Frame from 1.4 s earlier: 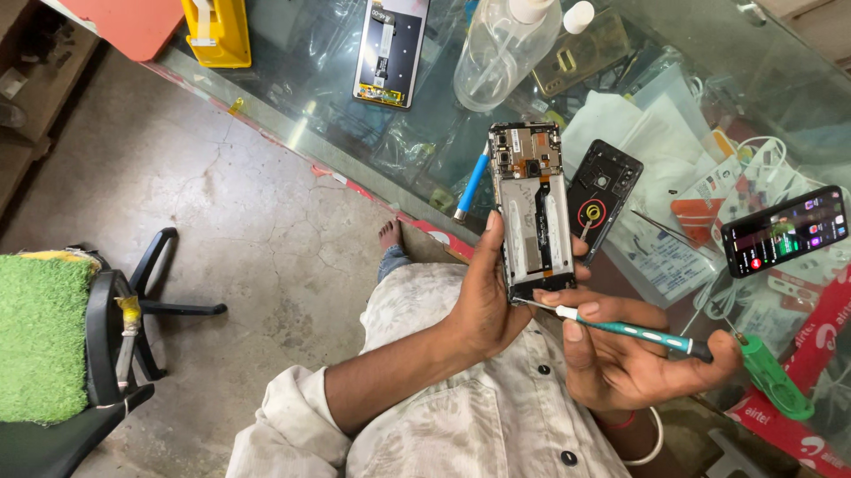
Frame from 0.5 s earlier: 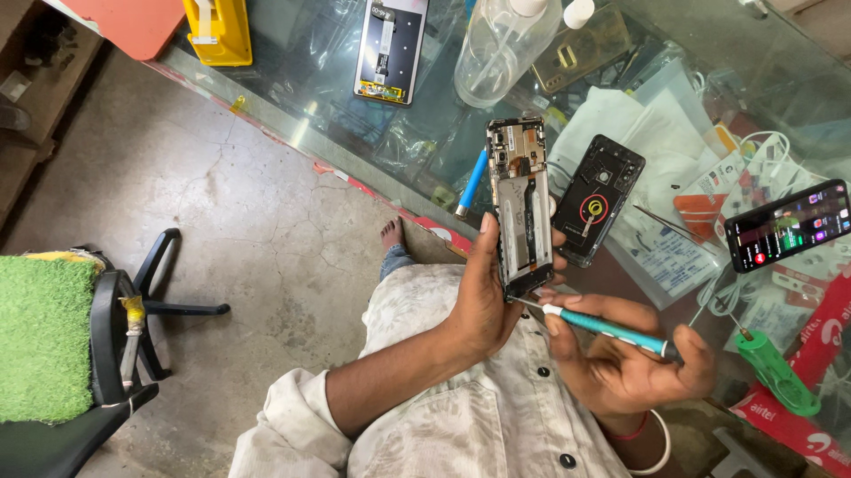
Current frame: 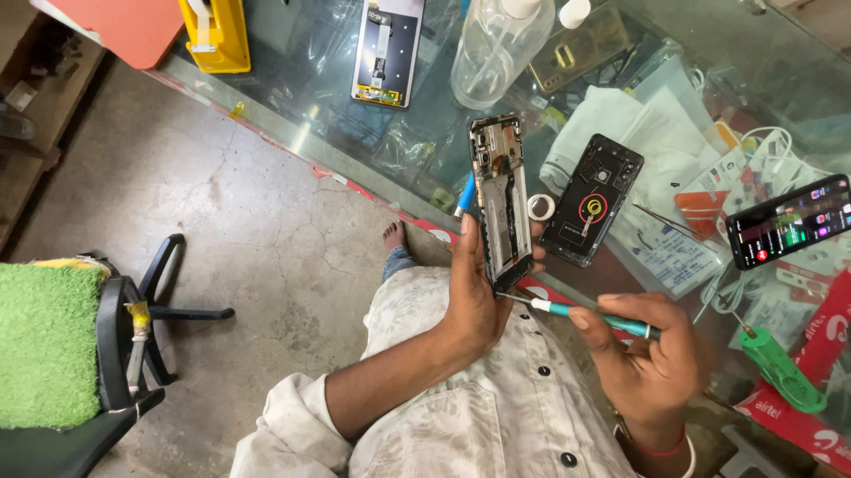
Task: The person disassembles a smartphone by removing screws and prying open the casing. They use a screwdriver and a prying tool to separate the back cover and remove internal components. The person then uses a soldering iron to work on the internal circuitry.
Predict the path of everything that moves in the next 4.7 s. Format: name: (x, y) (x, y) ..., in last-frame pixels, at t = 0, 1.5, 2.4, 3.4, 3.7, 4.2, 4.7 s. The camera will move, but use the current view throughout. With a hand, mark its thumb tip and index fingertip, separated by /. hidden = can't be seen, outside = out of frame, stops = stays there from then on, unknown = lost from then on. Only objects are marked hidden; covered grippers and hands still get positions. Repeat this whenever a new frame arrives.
opened smartphone chassis: (501, 203) (502, 189) (537, 210) (576, 250) (569, 242) (579, 253) (576, 267)
teal precision screwdriver: (585, 315) (692, 292) (641, 264) (645, 259) stops
left hand: (461, 219)/(522, 213) (449, 199)/(543, 200) (474, 213)/(566, 211) (542, 254)/(558, 242) (541, 251)/(554, 234) (560, 277)/(572, 247) (548, 278)/(559, 258)
right hand: (576, 317)/(619, 294) (714, 281)/(741, 288) (646, 275)/(663, 267) (607, 263)/(614, 232) (572, 287)/(588, 240) (603, 282)/(608, 267) (589, 285)/(570, 256)

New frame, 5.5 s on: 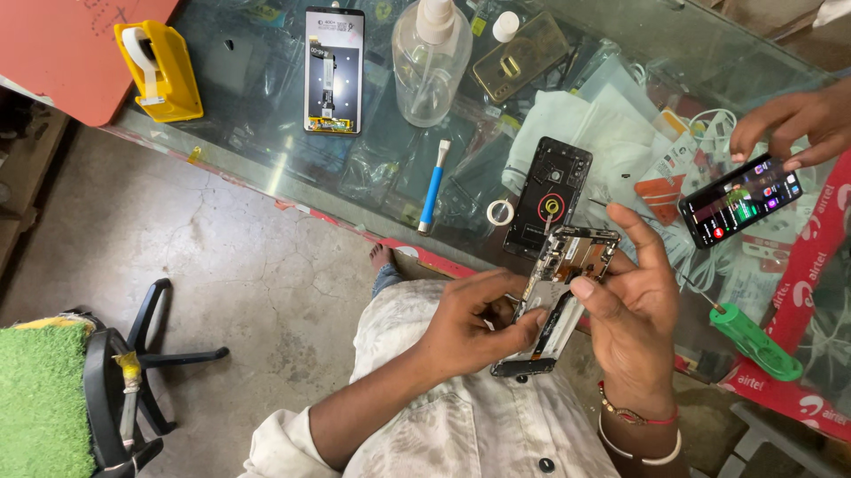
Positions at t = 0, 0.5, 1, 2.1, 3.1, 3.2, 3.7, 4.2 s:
opened smartphone chassis: (556, 300) (559, 307) (555, 304) (507, 231) (493, 271) (490, 271) (480, 285) (517, 318)
metal tweezers: (614, 208) (614, 208) (614, 208) (614, 208) (614, 208) (614, 208) (614, 208) (740, 303)
small grey piece of tape: hidden hidden hidden hidden (499, 207) (493, 205) (481, 211) (529, 248)
left hand: (539, 320)/(539, 299) (543, 333)/(537, 301) (539, 330)/(534, 298) (523, 260)/(483, 197) (443, 256)/(518, 225) (441, 255)/(506, 211) (430, 249)/(488, 186) (475, 252)/(531, 230)
right hand: (579, 286)/(613, 210) (561, 290)/(601, 212) (549, 281)/(610, 210) (514, 297)/(526, 258) (602, 290)/(643, 271) (606, 284)/(651, 265) (652, 239)/(660, 216) (715, 305)/(734, 292)

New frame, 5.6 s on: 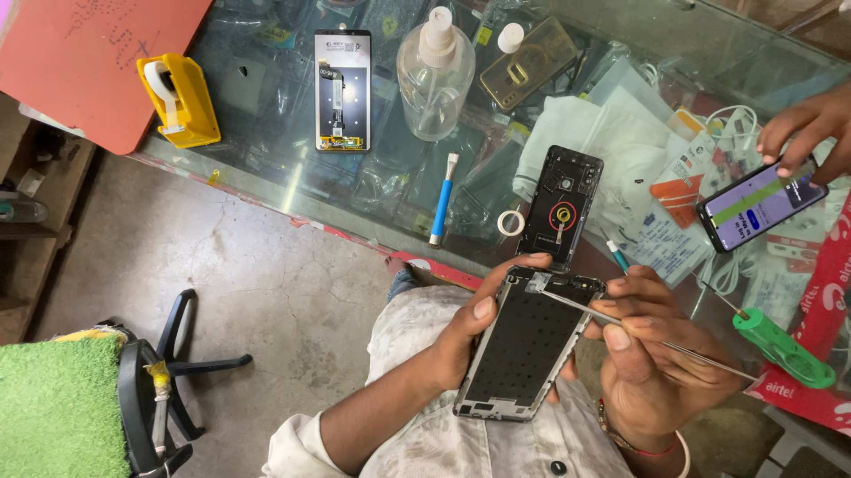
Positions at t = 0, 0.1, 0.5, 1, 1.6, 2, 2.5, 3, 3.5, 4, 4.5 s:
opened smartphone chassis: (527, 344) (531, 341) (521, 336) (530, 329) (505, 332) (486, 295) (522, 292) (516, 316) (439, 315) (447, 322) (457, 304)
metal tweezers: (652, 339) (642, 333) (643, 314) (644, 305) (704, 300) (600, 306) (624, 306) (686, 303) (670, 316) stops
green electric tool with metal tip: (781, 347) (781, 347) (781, 347) (781, 347) (781, 347) (781, 347) (781, 347) (781, 347) (744, 328) (771, 345) (767, 369)
small grey piece of tape: (537, 283) (540, 280) (524, 271) (546, 287) (619, 265) (539, 299) hidden hidden hidden hidden hidden
left hand: (485, 296)/(544, 261) (489, 298)/(544, 255) (477, 290)/(530, 239) (504, 312)/(542, 257) (454, 273)/(507, 238) (452, 246)/(491, 209) (506, 247)/(539, 219) (475, 262)/(524, 224) (390, 262)/(439, 219) (410, 255)/(464, 231) (402, 260)/(467, 218)
right hand: (619, 329)/(638, 324) (611, 336)/(626, 325) (617, 314)/(629, 300) (626, 313)/(630, 297) (686, 304)/(693, 295) (583, 312)/(587, 303) (595, 311)/(591, 303) (671, 287)/(684, 313) (736, 326)/(747, 317) (765, 213)/(748, 203) (752, 238)/(768, 211)

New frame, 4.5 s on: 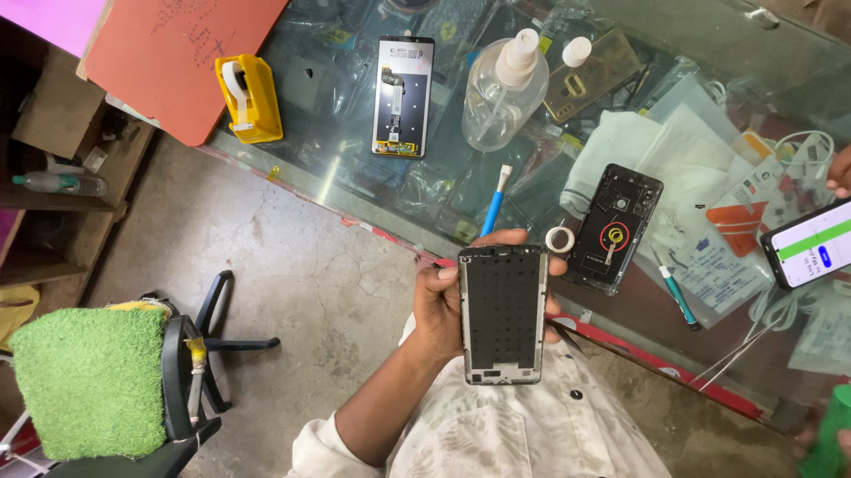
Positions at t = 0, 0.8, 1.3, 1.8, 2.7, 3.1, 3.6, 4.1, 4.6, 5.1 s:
opened smartphone chassis: (503, 315) (531, 317) stops
green electric tool with metal tip: (835, 418) (603, 384) (606, 382) (608, 382) (615, 381) (618, 383) (615, 381) (615, 383) (619, 384) (626, 382)
left hand: (452, 265)/(520, 228) (531, 294)/(538, 238) (541, 305)/(542, 239) (549, 310)/(544, 242) unknown
right hand: (817, 272)/(837, 245) (595, 400)/(606, 352) (592, 397)/(601, 349) (592, 395)/(602, 349) (593, 394)/(601, 348) (595, 396)/(604, 351) (594, 397)/(603, 354) (593, 396)/(603, 351) (595, 396)/(605, 351) (602, 394)/(611, 353)

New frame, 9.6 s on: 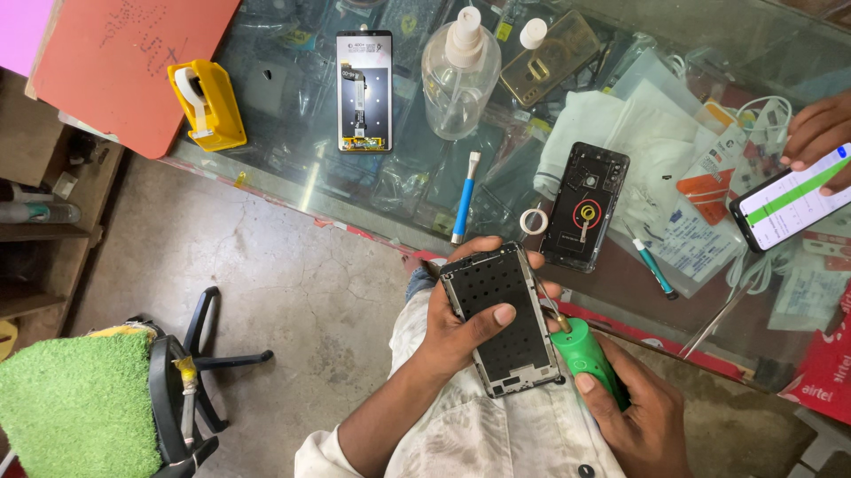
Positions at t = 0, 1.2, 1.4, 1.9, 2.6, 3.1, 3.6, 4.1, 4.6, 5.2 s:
opened smartphone chassis: (500, 319) (488, 310) (485, 314) (493, 369) (469, 343) (437, 370) (443, 374) stops
green electric tool with metal tip: (585, 361) (602, 367) (611, 363) (658, 371) (618, 380) (621, 405) (617, 408) (612, 408) stops
left hand: (507, 308)/(498, 241) (416, 265)/(484, 219) (408, 265)/(486, 223) (390, 319)/(511, 287) (439, 268)/(514, 265) (457, 304)/(511, 333) stops
right hand: (582, 374)/(594, 331) (605, 384)/(606, 338) (610, 384)/(614, 337) (643, 385)/(646, 337) (626, 406)/(626, 346) (625, 427)/(619, 373) (616, 429)/(612, 374) (614, 432)/(606, 377) (613, 428)/(606, 377) (608, 423)/(602, 372)

